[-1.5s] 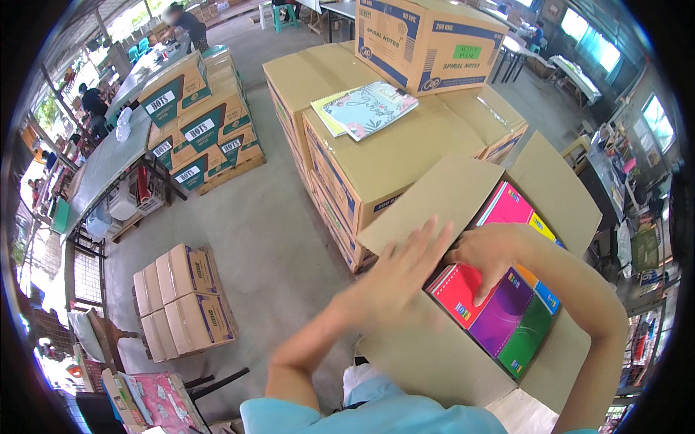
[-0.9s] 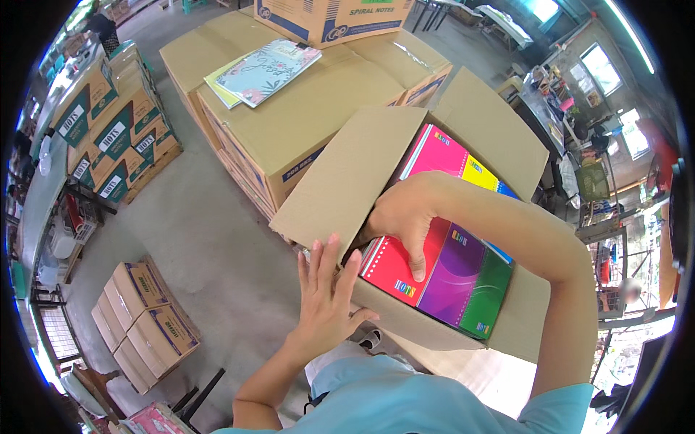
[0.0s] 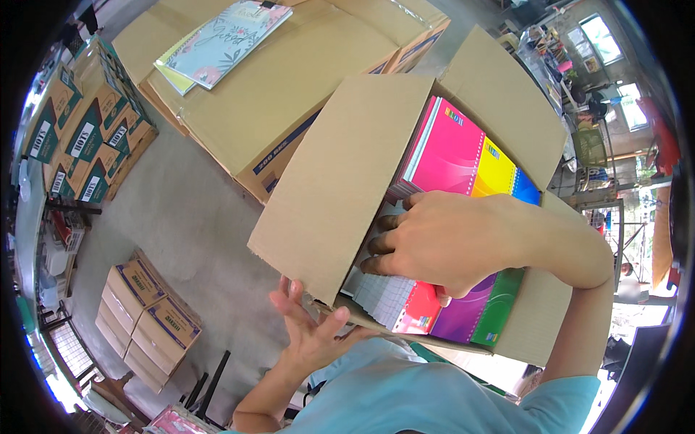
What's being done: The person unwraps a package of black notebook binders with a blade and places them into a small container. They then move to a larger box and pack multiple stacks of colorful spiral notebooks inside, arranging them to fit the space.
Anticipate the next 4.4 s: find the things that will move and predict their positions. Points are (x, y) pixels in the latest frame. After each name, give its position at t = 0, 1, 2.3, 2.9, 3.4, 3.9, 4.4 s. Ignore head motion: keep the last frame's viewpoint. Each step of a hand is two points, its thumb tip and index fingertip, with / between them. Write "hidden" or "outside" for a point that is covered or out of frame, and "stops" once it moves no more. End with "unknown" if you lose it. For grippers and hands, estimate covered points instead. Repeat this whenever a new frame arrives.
stack of red spiral notebooks: (404, 302) (410, 294) (420, 303) (558, 157) (598, 345) (540, 357) (534, 372)
left hand: (370, 328)/(345, 307) (373, 329)/(347, 307) (375, 328)/(343, 300) (370, 326)/(326, 293) (461, 365)/(454, 375) (549, 316)/(553, 291) (551, 298)/(562, 291)
right hand: (448, 291)/(386, 261) (439, 294)/(392, 262) (445, 300)/(354, 275) (574, 281)/(569, 118) (584, 329)/(592, 310) (528, 353)/(532, 339) (524, 377)/(528, 360)

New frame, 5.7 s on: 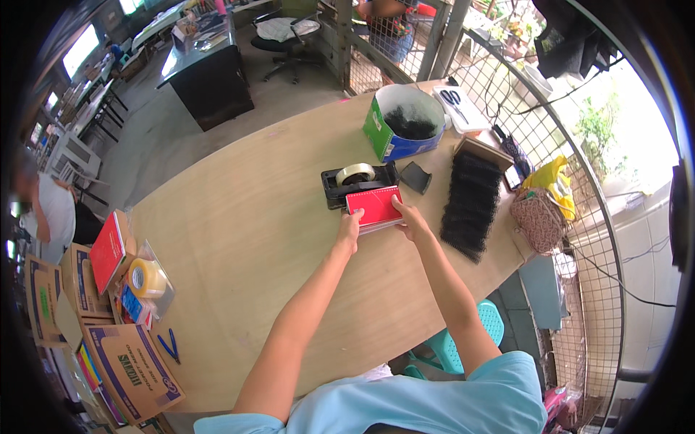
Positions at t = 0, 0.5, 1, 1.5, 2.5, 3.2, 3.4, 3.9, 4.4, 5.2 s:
stack of red spiral notebooks: (374, 208) (352, 213) (368, 210) (338, 243) hidden hidden hidden hidden hidden hidden
stack of purple spiral notebooks: (111, 407) (111, 407) (111, 407) (111, 407) (118, 410) (122, 409) stops
open cardboard box: (117, 371) (117, 371) (117, 371) (117, 371) (116, 376) (117, 380) (116, 380) (113, 382) (111, 385) (109, 388)
left hand: (362, 208)/(360, 207) (354, 204)/(357, 203) (352, 192)/(344, 201) (306, 285)/(307, 258) (138, 426)/(119, 426) stops
right hand: (394, 196)/(389, 206) (383, 192)/(385, 199) (418, 169)/(404, 179) (438, 162)/(440, 159) (119, 397)/(113, 409) (118, 404)/(123, 399) (121, 407)/(127, 398) stops

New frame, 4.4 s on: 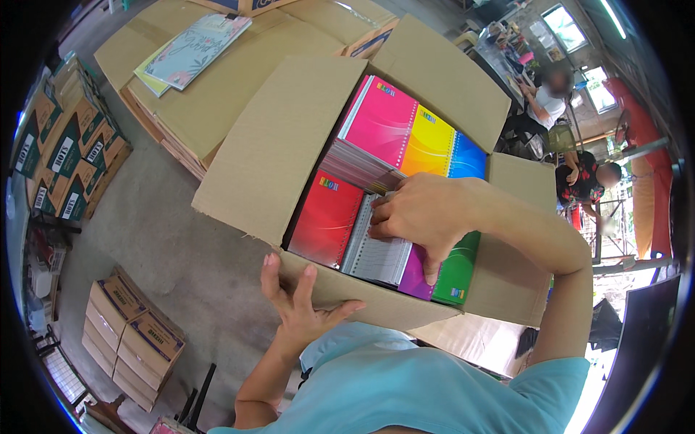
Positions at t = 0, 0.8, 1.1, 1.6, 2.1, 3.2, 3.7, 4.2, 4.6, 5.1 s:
stack of purple spiral notebooks: (393, 260) (391, 264) (399, 264) (398, 263) (400, 260) (394, 264) (393, 266) (392, 263) (398, 257) (407, 241)
left hand: (363, 305)/(307, 266) (365, 305)/(314, 267) (366, 306)/(311, 266) (365, 308)/(310, 267) (366, 305)/(311, 265) (343, 224)/(346, 215) (358, 246)/(362, 243) (353, 231)/(348, 213) (360, 232)/(357, 227) (411, 181)/(404, 215)
right hand: (438, 274)/(386, 232) (435, 272)/(388, 233) (426, 270)/(375, 233) (429, 269)/(375, 236) (425, 265)/(370, 233) (434, 269)/(387, 235) (428, 271)/(398, 233) (432, 272)/(400, 231) (431, 270)/(397, 231) (489, 249)/(494, 199)

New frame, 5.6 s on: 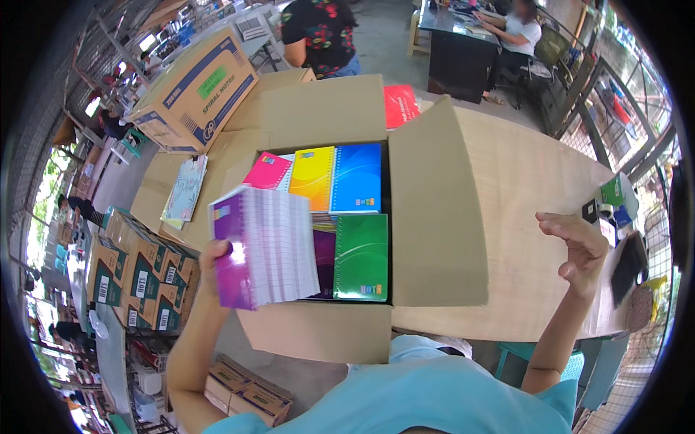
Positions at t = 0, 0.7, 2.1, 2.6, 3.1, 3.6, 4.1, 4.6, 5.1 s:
stack of purple spiral notebooks: (261, 246) (558, 244) (586, 227) stops
stack of green spiral notebooks: (361, 257) (361, 257) (361, 257) (361, 257) (361, 257) (361, 257) (376, 253) (369, 255) (363, 257)
open cardboard box: (337, 222) (337, 222) (337, 222) (311, 239) (328, 224) (347, 222) (361, 223) (348, 223) (342, 226)
left hand: (222, 244)/(257, 225) (558, 232)/(562, 229) (588, 274)/(582, 252) (222, 218)/(237, 216) (278, 212)/(280, 195) (331, 236)/(342, 236) (349, 262)/(365, 249) (354, 260)/(358, 256) (372, 233)/(375, 247)
right hand: (556, 278)/(548, 229) (565, 298)/(562, 289) (574, 287)/(587, 283) (519, 251)/(527, 216) (430, 316)/(426, 266) (436, 272)/(433, 234) (442, 277)/(443, 232) (436, 280)/(438, 236) (436, 282)/(434, 237)

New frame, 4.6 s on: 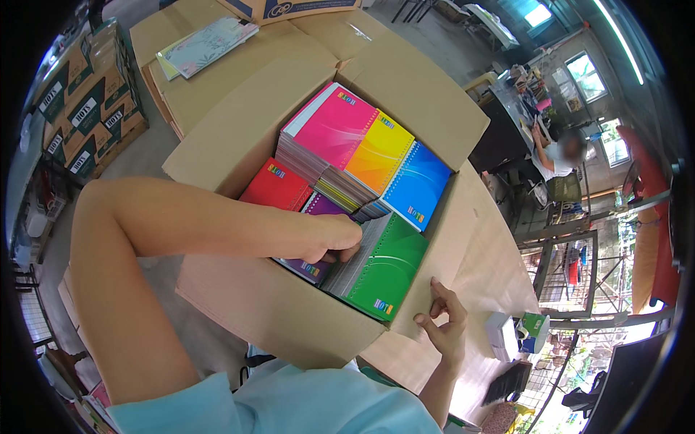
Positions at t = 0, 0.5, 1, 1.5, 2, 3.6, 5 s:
stack of green spiral notebooks: (382, 267) (385, 271) (384, 272) (399, 268) (521, 394) (493, 309) hidden
stack of red spiral notebooks: (276, 188) (276, 188) (276, 188) (276, 188) (276, 188) (276, 188) (260, 219)
open cardboard box: (347, 206) (348, 209) (349, 203) (347, 215) (412, 239) (412, 239) (333, 201)
left hand: (349, 255)/(355, 253) (412, 255)/(375, 254) (411, 268)/(388, 256) (397, 251)/(384, 245) (487, 372)/(480, 330) (416, 391)/(425, 363) (243, 158)/(254, 105)
right hand: (410, 318)/(434, 282) (410, 320)/(434, 283) (410, 320)/(433, 281) (413, 323)/(436, 283) (501, 389)/(485, 329) (500, 308)/(485, 309) (259, 209)/(252, 198)

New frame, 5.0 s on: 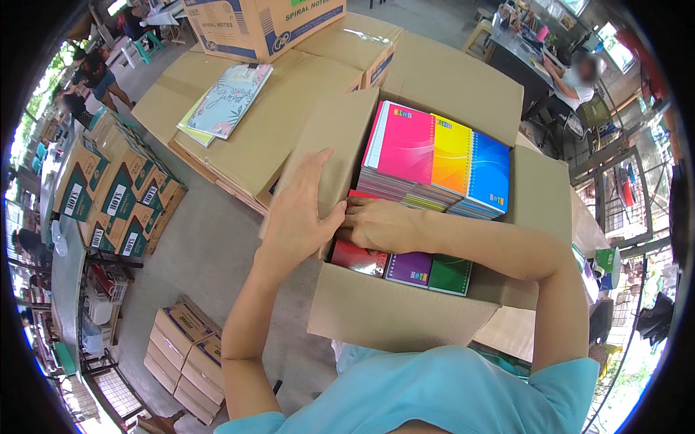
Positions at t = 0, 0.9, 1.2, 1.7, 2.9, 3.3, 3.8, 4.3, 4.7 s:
stack of red spiral notebooks: (359, 247) (373, 259) (373, 263) (373, 258) (377, 263) (375, 258) (374, 260) (375, 260) (372, 249)
right hand: (357, 239)/(347, 232) (379, 253)/(366, 247) (387, 255)/(372, 249) (380, 253)/(384, 253) (384, 254)/(377, 254) (379, 249)/(373, 249) (377, 249)/(357, 245) (382, 253)/(356, 243) (390, 252)/(359, 243)

